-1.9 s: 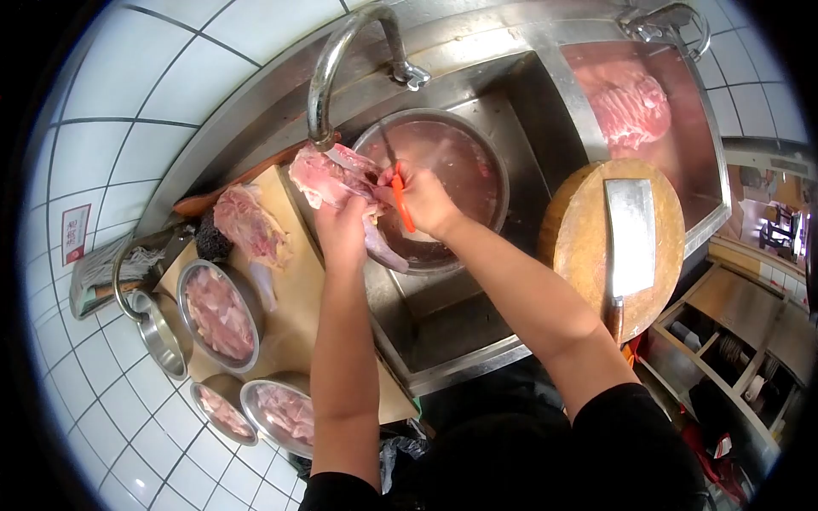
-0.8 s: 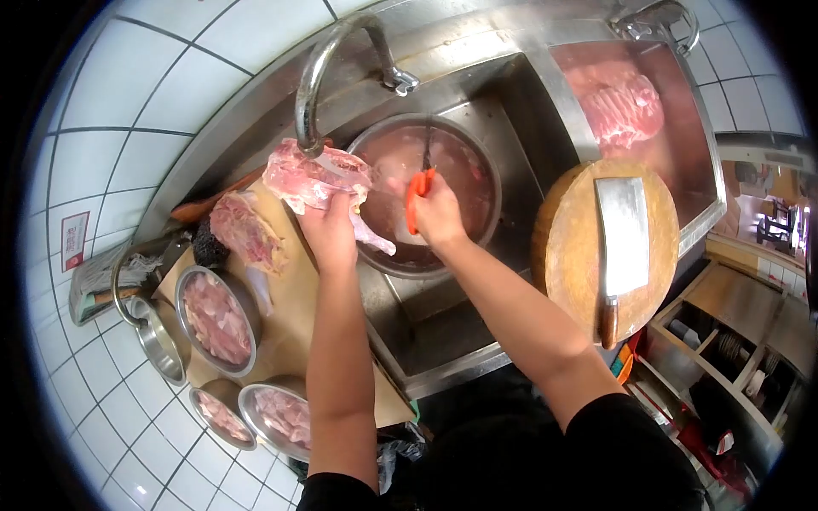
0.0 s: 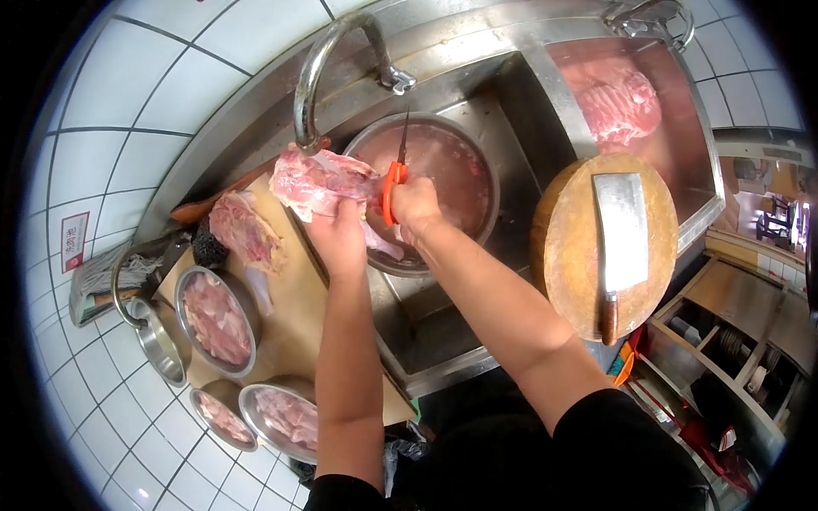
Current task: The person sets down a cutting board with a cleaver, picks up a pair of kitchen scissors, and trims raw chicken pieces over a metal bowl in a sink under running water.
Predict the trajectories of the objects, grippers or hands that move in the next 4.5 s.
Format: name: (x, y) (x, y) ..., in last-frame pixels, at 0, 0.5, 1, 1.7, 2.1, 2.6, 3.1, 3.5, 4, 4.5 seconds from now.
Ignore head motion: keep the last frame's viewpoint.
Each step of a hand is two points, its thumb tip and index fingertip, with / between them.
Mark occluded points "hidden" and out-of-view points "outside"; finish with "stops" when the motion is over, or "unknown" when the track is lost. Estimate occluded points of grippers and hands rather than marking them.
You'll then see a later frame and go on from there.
orange-handled kitchen scissors: (397, 171) (411, 180) (449, 203) (438, 117) (428, 83) (429, 84) (432, 82) (423, 161) (403, 194) (400, 180)
raw chicken leg quarter: (326, 187) (325, 185) (298, 178) (322, 177) (319, 177) (318, 175) (319, 171) (317, 166) stops
left hand: (351, 197)/(335, 176) (345, 191)/(337, 177) (317, 177)/(305, 164) (341, 178)/(323, 160) (335, 181)/(326, 164) (333, 177)/(323, 160) (336, 175)/(323, 157) (337, 171)/(325, 153) stops
right hand: (381, 185)/(379, 182) (385, 195)/(384, 194) (425, 211)/(425, 211) (413, 117)/(416, 130) (398, 81)/(396, 81) (399, 77)/(397, 77) (399, 78)/(398, 78) (396, 155)/(401, 166) (386, 217)/(417, 206) (396, 197)/(425, 176)

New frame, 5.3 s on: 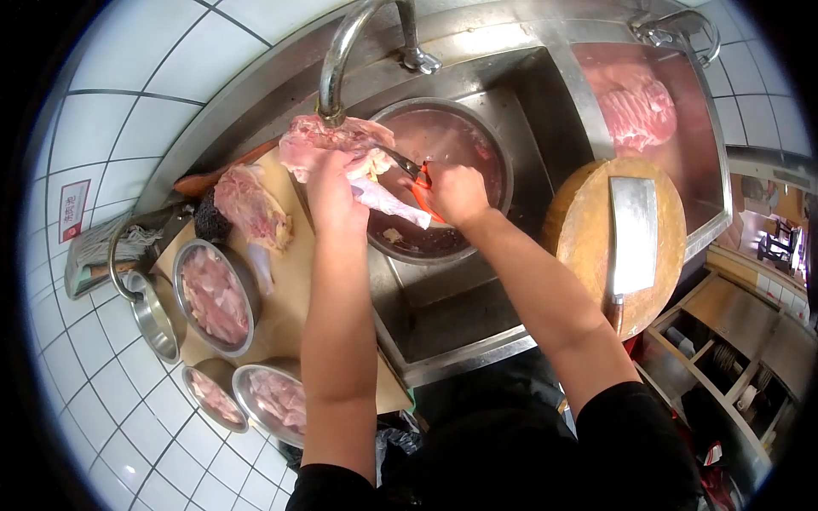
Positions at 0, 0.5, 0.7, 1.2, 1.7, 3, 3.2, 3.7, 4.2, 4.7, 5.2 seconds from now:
orange-handled kitchen scissors: (417, 175) (447, 180) (457, 188) (425, 171) (413, 169) (420, 193) (417, 178) (414, 178) (417, 166) (426, 177) (420, 168)
raw chicken leg quarter: (337, 153) (337, 156) (336, 154) (330, 147) (331, 147) (333, 158) (335, 155) (340, 145) (340, 144) (340, 139) (349, 140)
left hand: (346, 151)/(349, 139) (346, 154)/(345, 143) (348, 156)/(349, 147) (348, 152)/(352, 143) (348, 151)/(352, 143) (349, 165)/(353, 155) (353, 164)/(358, 154) (362, 156)/(367, 146) (360, 157)/(362, 142) (361, 153)/(364, 141) (367, 157)/(371, 142)
right hand: (406, 185)/(434, 183) (427, 178)/(443, 198) (446, 168)/(440, 198) (417, 184)/(443, 166) (411, 178)/(437, 168) (415, 206)/(443, 200) (411, 188)/(439, 188) (405, 186)/(433, 190) (413, 176)/(437, 181) (419, 187)/(445, 188) (427, 180)/(442, 183)

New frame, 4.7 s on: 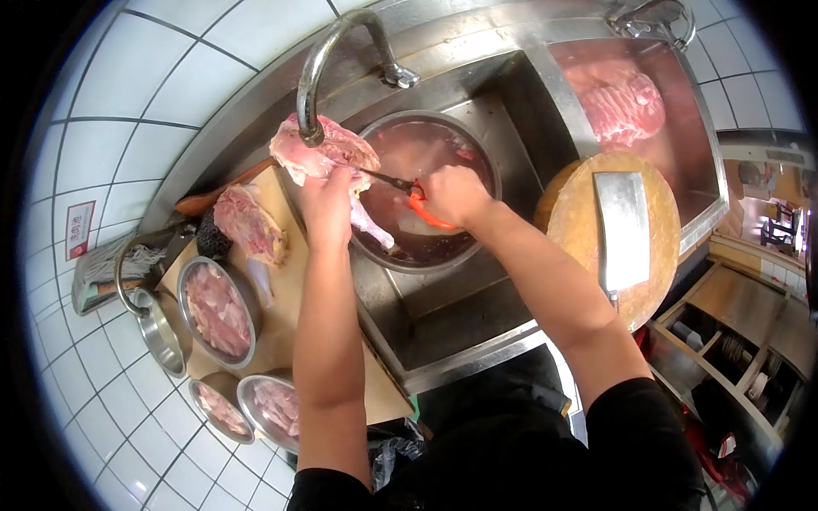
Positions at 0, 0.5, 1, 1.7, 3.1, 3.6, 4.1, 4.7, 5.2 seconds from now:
orange-handled kitchen scissors: (410, 188) (405, 179) (401, 175) (393, 179) (411, 187) (403, 188) (402, 188) (422, 188) (401, 185)
raw chicken leg quarter: (326, 156) (334, 156) (335, 157) (340, 159) (330, 155) (322, 159) (322, 159) (323, 172) (328, 163)
left hand: (346, 168)/(349, 157) (352, 172)/(355, 158) (355, 172)/(362, 161) (357, 174)/(364, 169) (349, 169)/(354, 160) (344, 165)/(337, 145) (344, 168)/(339, 148) (337, 170)/(333, 155) (353, 170)/(349, 155)
right hand: (403, 198)/(431, 197) (411, 190)/(428, 192) (408, 188)/(421, 190) (402, 188)/(415, 188) (418, 195)/(434, 199) (403, 202)/(422, 200) (398, 198)/(422, 199) (403, 175)/(417, 203) (403, 204)/(420, 196)

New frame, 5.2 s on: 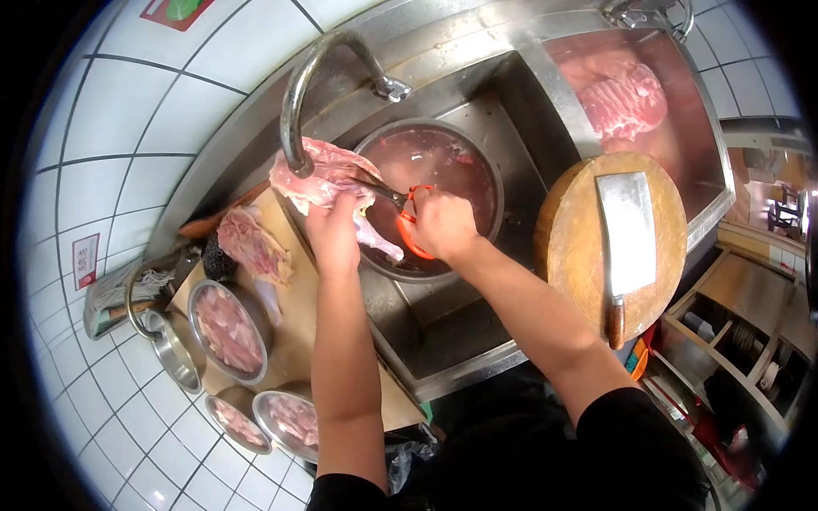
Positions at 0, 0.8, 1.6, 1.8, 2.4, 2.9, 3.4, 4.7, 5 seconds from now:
orange-handled kitchen scissors: (400, 201) (439, 223) (484, 216) (491, 219) (489, 213) (429, 193) (396, 177) (395, 176) (399, 184)
raw chicken leg quarter: (326, 181) (259, 239) (272, 284) stops
raw chicken leg quarter with yellow fat: (409, 176) (409, 176) (409, 176) (423, 194) (433, 190) (346, 191) (328, 201) (335, 200) (335, 202)
left hand: (350, 190)/(345, 174) (273, 250)/(244, 243) (414, 240)/(415, 217) (418, 232)/(427, 214) (408, 210)/(410, 195) (351, 214)/(351, 186) (336, 215)/(336, 179) (332, 221)/(342, 183) (328, 222)/(338, 184)
right hand: (404, 219)/(420, 210) (424, 221)/(440, 242) (472, 215)/(469, 222) (478, 209)/(474, 218) (478, 199)/(472, 209) (410, 209)/(438, 193) (411, 192)/(427, 168) (393, 194)/(424, 177) (399, 202)/(429, 194)

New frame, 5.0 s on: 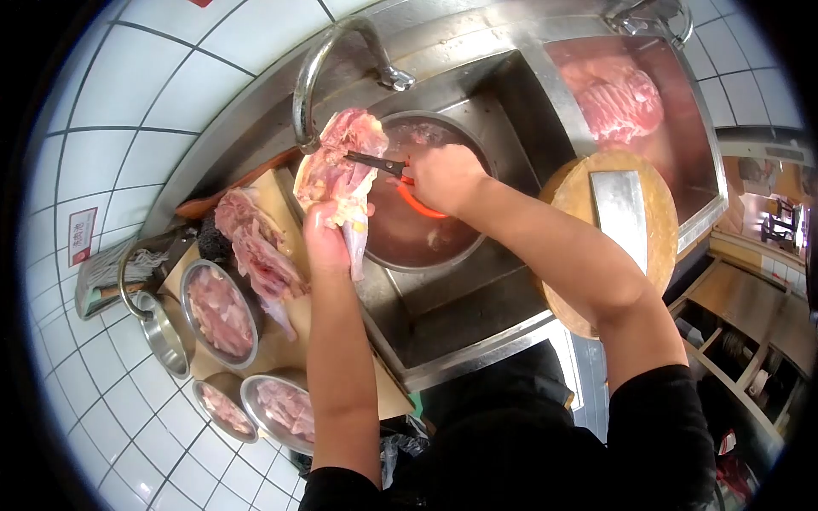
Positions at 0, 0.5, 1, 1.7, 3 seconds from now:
orange-handled kitchen scissors: (399, 170) (402, 187) (395, 171) (445, 103) (400, 186)
raw chicken leg quarter with yellow fat: (343, 171) (346, 179) (337, 171) (355, 160) (348, 174)
left hand: (328, 202)/(339, 167) (334, 201)/(347, 172) (330, 202)/(330, 170) (330, 186)/(349, 158) (333, 202)/(353, 176)
right hand: (398, 187)/(428, 181) (384, 205)/(421, 200) (390, 191)/(418, 187) (424, 100)/(432, 115) (384, 196)/(412, 195)

